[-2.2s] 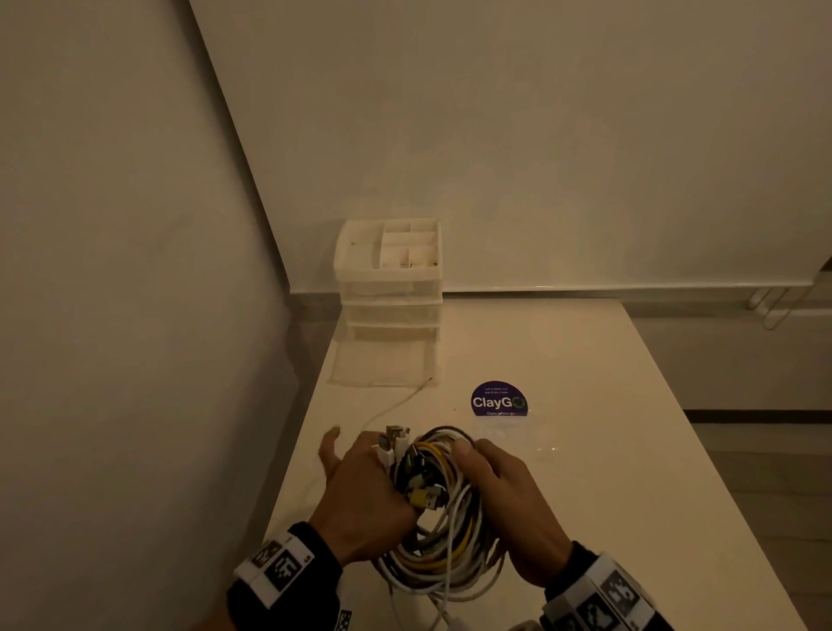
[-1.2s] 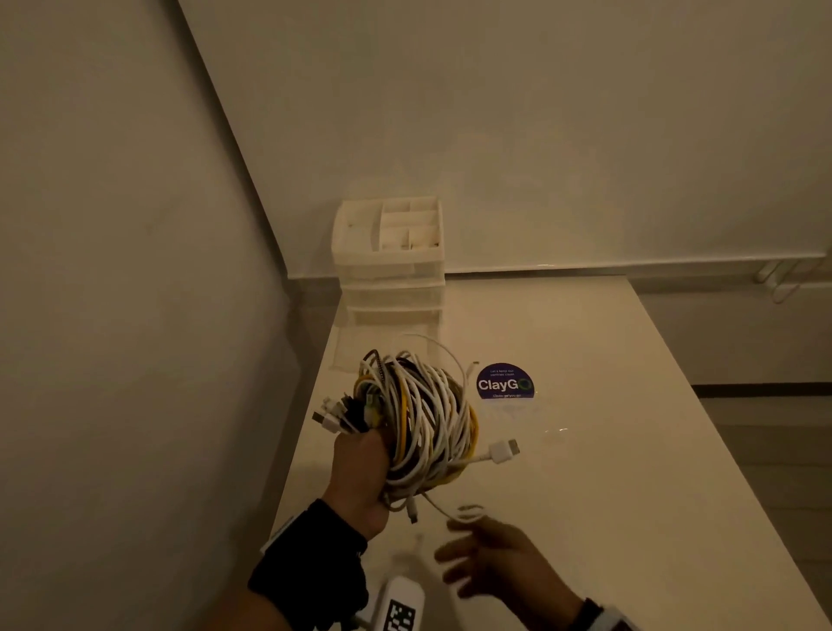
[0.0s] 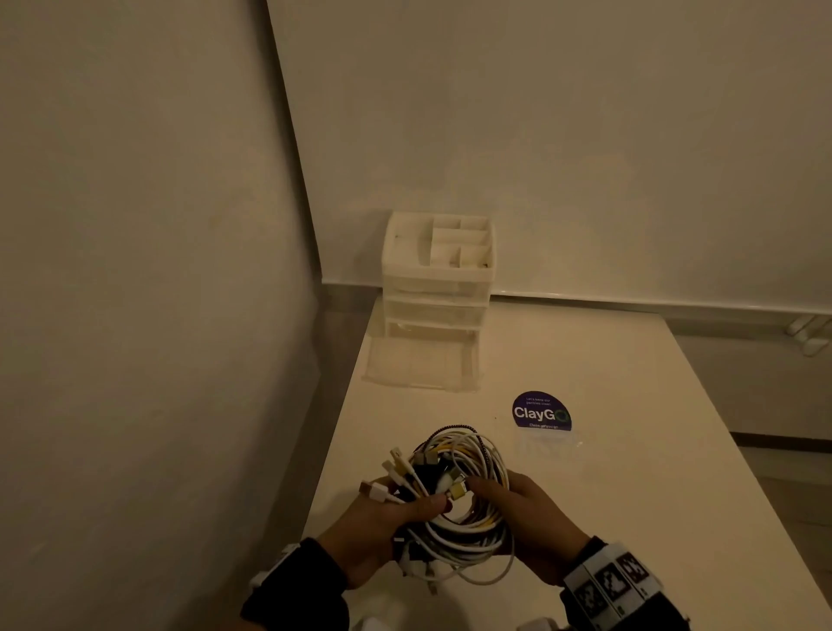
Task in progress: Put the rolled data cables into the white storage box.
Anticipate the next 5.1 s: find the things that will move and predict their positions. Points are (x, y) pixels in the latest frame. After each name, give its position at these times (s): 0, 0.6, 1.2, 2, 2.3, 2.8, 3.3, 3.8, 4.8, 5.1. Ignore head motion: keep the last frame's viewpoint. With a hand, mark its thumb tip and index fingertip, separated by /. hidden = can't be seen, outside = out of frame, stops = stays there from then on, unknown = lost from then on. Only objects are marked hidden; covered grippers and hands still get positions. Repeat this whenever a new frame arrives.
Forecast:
bundle of coiled data cables: (455, 498) (454, 401) (428, 338) (425, 351) (423, 346) (423, 346) (425, 350) (429, 346) (431, 351) (428, 357)
left hand: (449, 509)/(450, 489) (450, 394)/(454, 394) (424, 340)/(420, 329) (423, 343)/(407, 347) (428, 339)/(393, 331) (433, 345)/(399, 315) (422, 378)/(429, 351) (425, 357)/(427, 328) (425, 336)/(400, 323) (420, 335)/(391, 316)
right hand: (467, 479)/(457, 487) (464, 387)/(455, 400) (436, 337)/(433, 337) (433, 343)/(447, 335) (435, 353)/(444, 325) (431, 358)/(438, 340) (426, 356)/(432, 352) (429, 347)/(441, 335) (479, 346)/(483, 322) (457, 321)/(474, 319)

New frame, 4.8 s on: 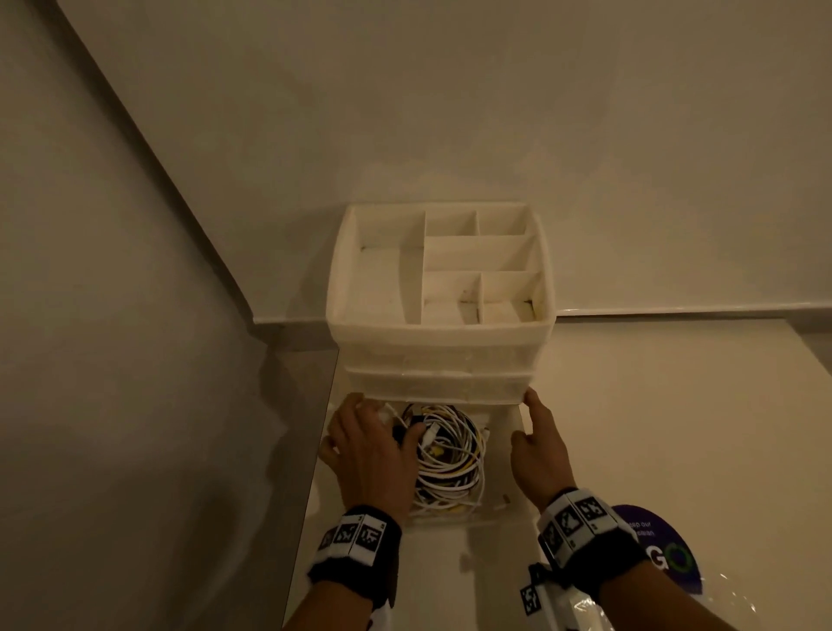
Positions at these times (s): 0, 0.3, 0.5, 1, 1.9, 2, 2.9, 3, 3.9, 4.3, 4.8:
bundle of coiled data cables: (439, 458) (435, 457) (430, 456) (424, 442) (421, 430) (421, 430) (405, 427) (405, 426) (412, 425) (418, 422) (425, 417)
translucent plastic drawer: (445, 463) (442, 462) (437, 460) (435, 447) (435, 445) (435, 441) (424, 433) (425, 431) (427, 431) stops
left hand: (426, 430)/(381, 410) (417, 421)/(365, 386) (415, 419)/(369, 386) (419, 403)/(375, 382) (367, 479)/(360, 383) (367, 469)/(361, 390) (390, 442)/(363, 378) (390, 439)/(360, 377) (392, 414)/(361, 386) (394, 416)/(370, 386) (396, 459)/(368, 374)
right hand: (521, 435)/(522, 385) (481, 406)/(507, 382) (458, 426)/(510, 387) (461, 409)/(513, 381) (513, 491)/(518, 382) (512, 482)/(516, 384) (438, 445)/(429, 439) (437, 439)/(431, 435) (436, 433)/(446, 441) (455, 430)/(456, 427) (481, 459)/(505, 376)

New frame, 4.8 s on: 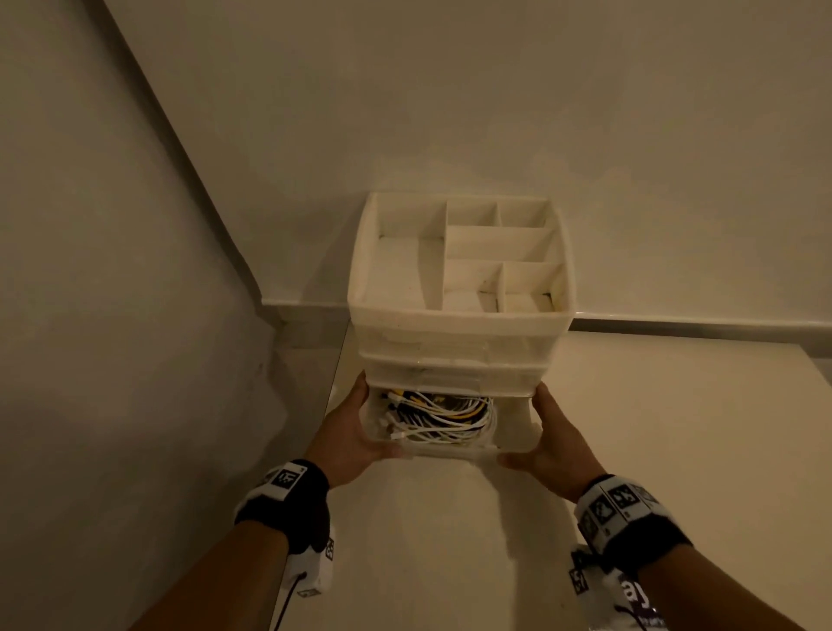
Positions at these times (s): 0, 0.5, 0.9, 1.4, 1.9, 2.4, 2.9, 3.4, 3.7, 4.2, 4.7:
bundle of coiled data cables: (438, 416) (438, 416) (442, 407) (450, 407) (452, 405) (452, 406) (442, 405) hidden hidden hidden hidden
translucent plastic drawer: (447, 425) (450, 415) (450, 415) (453, 413) (456, 412) (452, 415) (453, 415) (455, 405) stops
left hand: (407, 453)/(384, 365) (403, 424)/(380, 384) (437, 409)/(389, 367) (448, 398)/(381, 374) (446, 399)/(379, 366) (445, 400)/(378, 368) (401, 424)/(388, 382) (396, 395)/(376, 399) (410, 399)/(379, 399) (411, 391)/(379, 397) (398, 409)/(383, 384)
right hand: (494, 459)/(522, 377) (500, 432)/(528, 387) (480, 406)/(532, 374) (483, 395)/(527, 394) (502, 397)/(539, 392) (489, 399)/(525, 407) (514, 435)/(526, 379) (514, 403)/(529, 392) (511, 406)/(528, 395) (507, 401)/(527, 392) (507, 425)/(524, 388)

